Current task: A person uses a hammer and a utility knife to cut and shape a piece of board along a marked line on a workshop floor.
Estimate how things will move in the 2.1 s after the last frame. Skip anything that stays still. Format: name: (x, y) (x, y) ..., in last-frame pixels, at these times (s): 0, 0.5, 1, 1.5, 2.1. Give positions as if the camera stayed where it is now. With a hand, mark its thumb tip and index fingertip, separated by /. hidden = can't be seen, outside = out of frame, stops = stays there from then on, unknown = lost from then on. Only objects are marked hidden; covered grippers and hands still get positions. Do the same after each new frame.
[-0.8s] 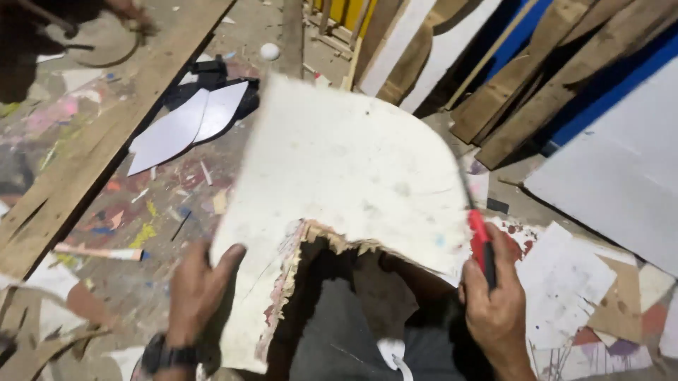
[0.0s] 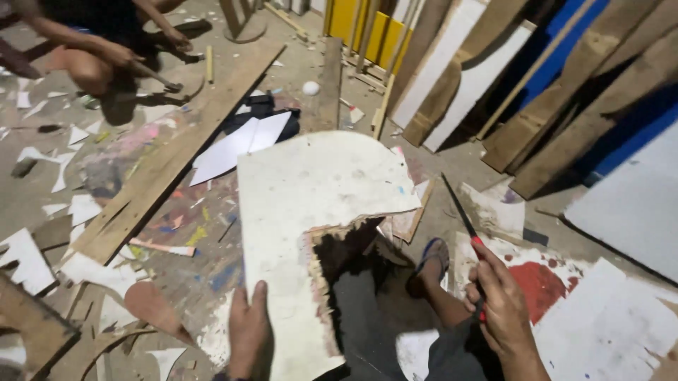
white curved board with jagged cutout: (302, 212) (332, 232) (346, 236) (348, 220) (348, 220)
red-handled knife saw: (475, 243) (495, 261) (448, 204) (434, 190) (423, 193)
left hand: (260, 284)/(267, 292) (315, 289)/(318, 293) (342, 309)/(338, 310) (352, 270)/(350, 276) (385, 167)/(380, 164)
right hand: (482, 263)/(476, 242) (496, 285)/(513, 263) (448, 228)/(460, 207) (437, 211)/(443, 191) (432, 217)/(436, 197)

